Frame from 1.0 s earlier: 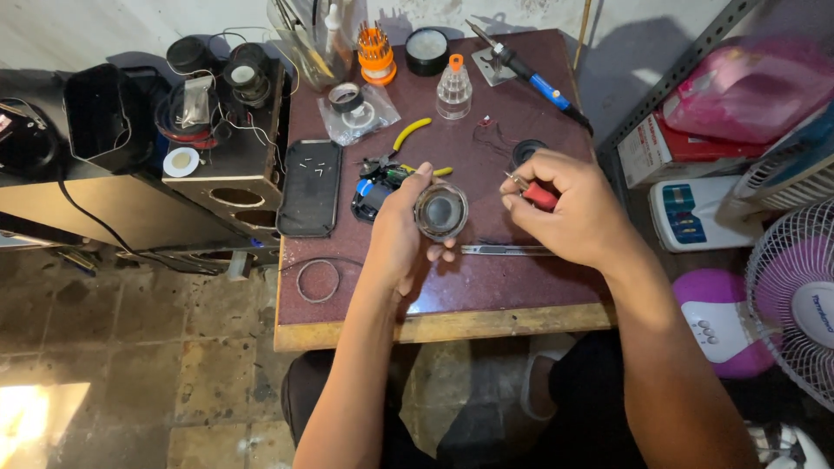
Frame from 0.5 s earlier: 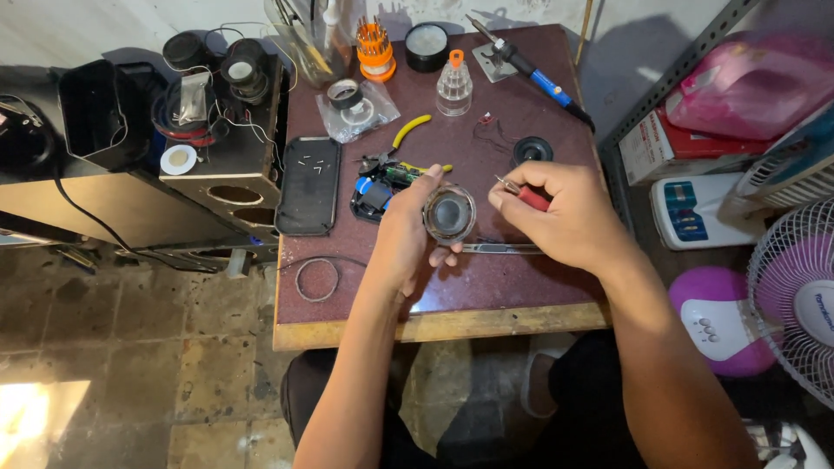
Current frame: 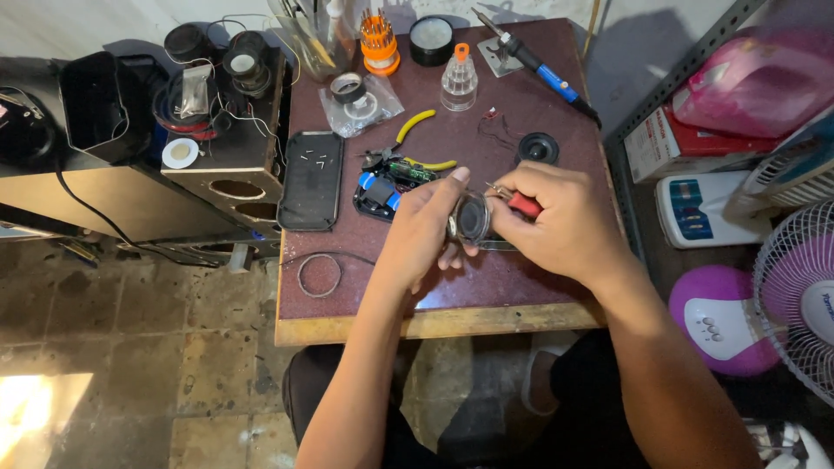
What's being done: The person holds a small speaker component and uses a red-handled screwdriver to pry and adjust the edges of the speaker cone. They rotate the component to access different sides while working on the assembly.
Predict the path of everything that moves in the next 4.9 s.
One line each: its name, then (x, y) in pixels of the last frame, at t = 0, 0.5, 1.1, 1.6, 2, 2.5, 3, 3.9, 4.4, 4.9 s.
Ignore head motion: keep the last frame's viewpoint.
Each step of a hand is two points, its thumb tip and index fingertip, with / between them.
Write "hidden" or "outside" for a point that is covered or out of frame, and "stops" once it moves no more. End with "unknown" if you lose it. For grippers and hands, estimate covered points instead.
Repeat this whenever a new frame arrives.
small round metal-rimmed speaker driver: (470, 218) (468, 221) (457, 211) (445, 206) (448, 209) (455, 221) (460, 222) (463, 224) (457, 220) (465, 226)
red-handled screwdriver: (519, 201) (512, 207) (539, 183) (493, 206) (495, 207) (504, 213) (508, 213) (511, 213) (511, 216) (517, 221)
left hand: (469, 173)/(482, 211) (467, 181)/(478, 214) (445, 169)/(469, 196) (418, 173)/(454, 184) (417, 178)/(458, 183) (424, 186)/(461, 194) (436, 184)/(465, 204) (438, 184)/(462, 211) (431, 183)/(465, 203) (441, 184)/(466, 207)
right hand: (494, 192)/(497, 204) (490, 201)/(505, 213) (517, 175)/(535, 203) (490, 204)/(472, 183) (486, 203)/(468, 186) (490, 207)/(476, 194) (491, 204)/(479, 198) (493, 206)/(478, 202) (491, 210)/(472, 200) (496, 209)/(479, 204)

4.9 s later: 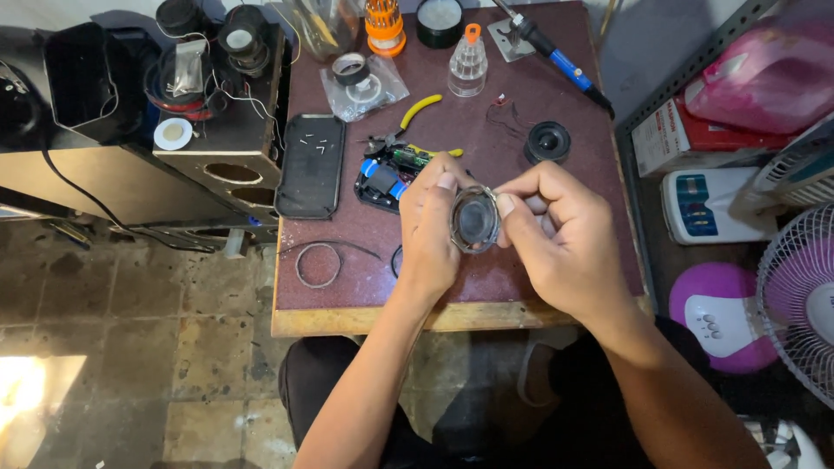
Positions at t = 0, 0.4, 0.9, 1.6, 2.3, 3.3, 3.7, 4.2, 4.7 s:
small round metal-rimmed speaker driver: (474, 219) (472, 219) (458, 211) (462, 206) (479, 223) (480, 224) (486, 231) (483, 225) (491, 233)
left hand: (450, 175)/(476, 200) (451, 176)/(472, 202) (445, 183)/(475, 195) (433, 173)/(468, 194) (459, 182)/(467, 215) (460, 178)/(475, 210) (475, 186)/(476, 220) (472, 178)/(478, 213) (486, 192)/(485, 222)
right hand: (508, 202)/(489, 196) (505, 200)/(489, 197) (529, 196)/(516, 178) (499, 203)/(490, 195) (508, 203)/(499, 201) (514, 209)/(499, 198) (514, 210)/(509, 217) (519, 209)/(508, 209) (520, 214)/(515, 219)

